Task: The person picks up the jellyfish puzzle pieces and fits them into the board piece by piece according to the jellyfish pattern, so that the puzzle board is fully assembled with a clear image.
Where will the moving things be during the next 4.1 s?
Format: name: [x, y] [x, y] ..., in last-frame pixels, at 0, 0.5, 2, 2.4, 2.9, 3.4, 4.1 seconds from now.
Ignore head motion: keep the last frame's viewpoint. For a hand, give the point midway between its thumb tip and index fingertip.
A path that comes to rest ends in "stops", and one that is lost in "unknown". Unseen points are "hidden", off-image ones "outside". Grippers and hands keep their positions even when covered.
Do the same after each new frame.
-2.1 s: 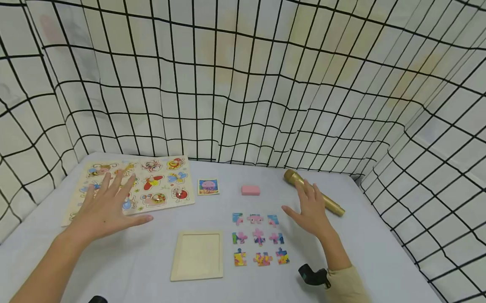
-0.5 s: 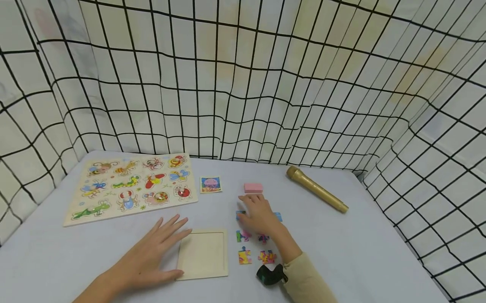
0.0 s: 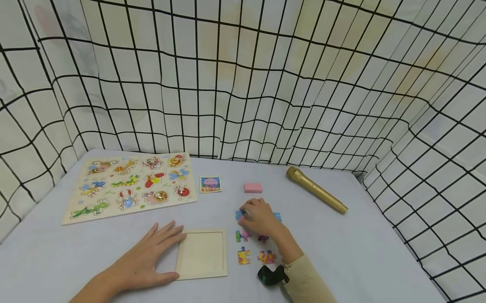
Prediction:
blue and pink corner puzzle piece: [239, 215] [239, 216] [230, 220] [221, 224] [208, 234] [196, 239] [190, 241]
right hand: [231, 215] [231, 216] [223, 213] [214, 217] [202, 226] [191, 232] [185, 234]

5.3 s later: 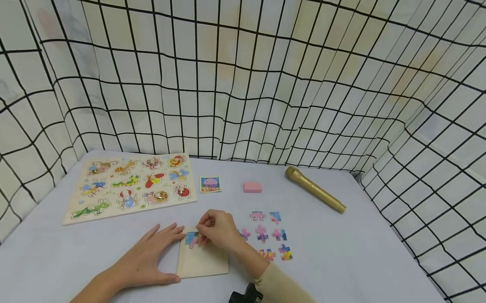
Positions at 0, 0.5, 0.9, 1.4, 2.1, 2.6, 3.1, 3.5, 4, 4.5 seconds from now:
pink puzzle piece with jellyfish eyes: [257, 216] [257, 216] [257, 216] [257, 216] [257, 216] [258, 215] [258, 216] [258, 214] [254, 212] [241, 219]
right hand: [190, 226] [216, 210] [234, 205] [247, 208] [251, 215] [251, 215] [251, 215] [251, 212] [247, 212] [234, 219]

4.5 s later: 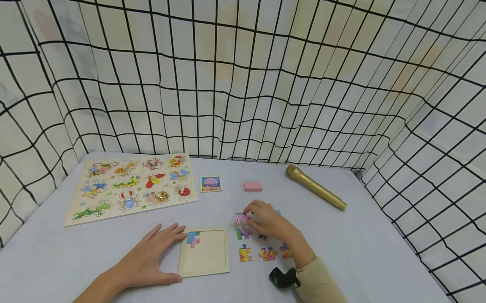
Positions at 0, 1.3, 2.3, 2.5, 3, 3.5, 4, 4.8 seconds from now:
pink puzzle piece with jellyfish eyes: [241, 218] [211, 239] [204, 236] stops
right hand: [235, 218] [207, 239] [200, 236] [200, 236] [199, 237] [198, 236] [209, 228] [249, 211]

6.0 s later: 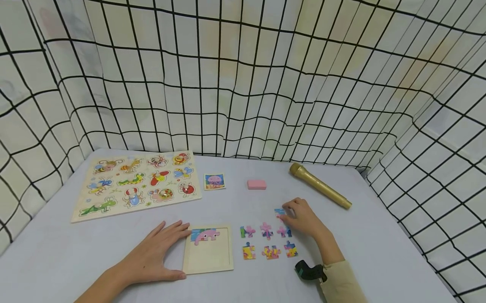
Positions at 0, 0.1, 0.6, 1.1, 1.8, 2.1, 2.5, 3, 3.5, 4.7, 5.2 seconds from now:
light blue corner puzzle piece with pink patch: [280, 213] [280, 213] [281, 214] [280, 214] [277, 212] [271, 211] [261, 213] [243, 216] [229, 226] [222, 233] [222, 233]
right hand: [272, 211] [271, 212] [271, 214] [271, 214] [268, 213] [262, 213] [252, 214] [235, 218] [221, 228] [213, 235] [213, 235]

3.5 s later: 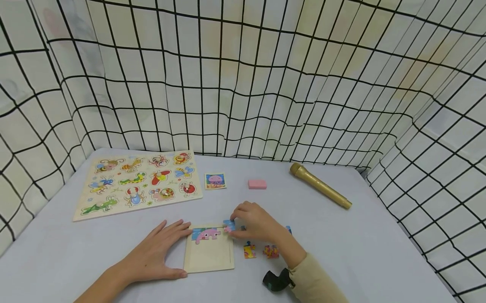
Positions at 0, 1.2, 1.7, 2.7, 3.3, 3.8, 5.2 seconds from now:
light blue corner puzzle piece with pink patch: [229, 226] [223, 232] stops
right hand: [222, 227] [214, 234] [214, 234] [214, 236] [228, 231] [240, 231] [241, 230]

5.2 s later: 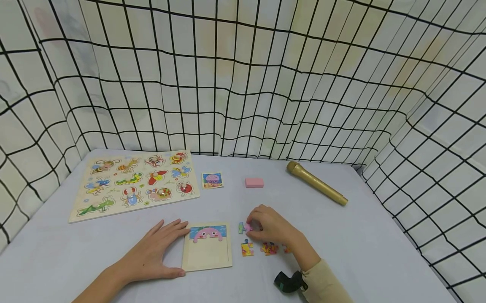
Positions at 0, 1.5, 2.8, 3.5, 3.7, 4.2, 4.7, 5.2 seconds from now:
green and pink edge puzzle piece: [245, 228] [217, 231] [195, 242] stops
right hand: [238, 229] [211, 233] [190, 244] [189, 243] [189, 244] [195, 238] [214, 229] [233, 225]

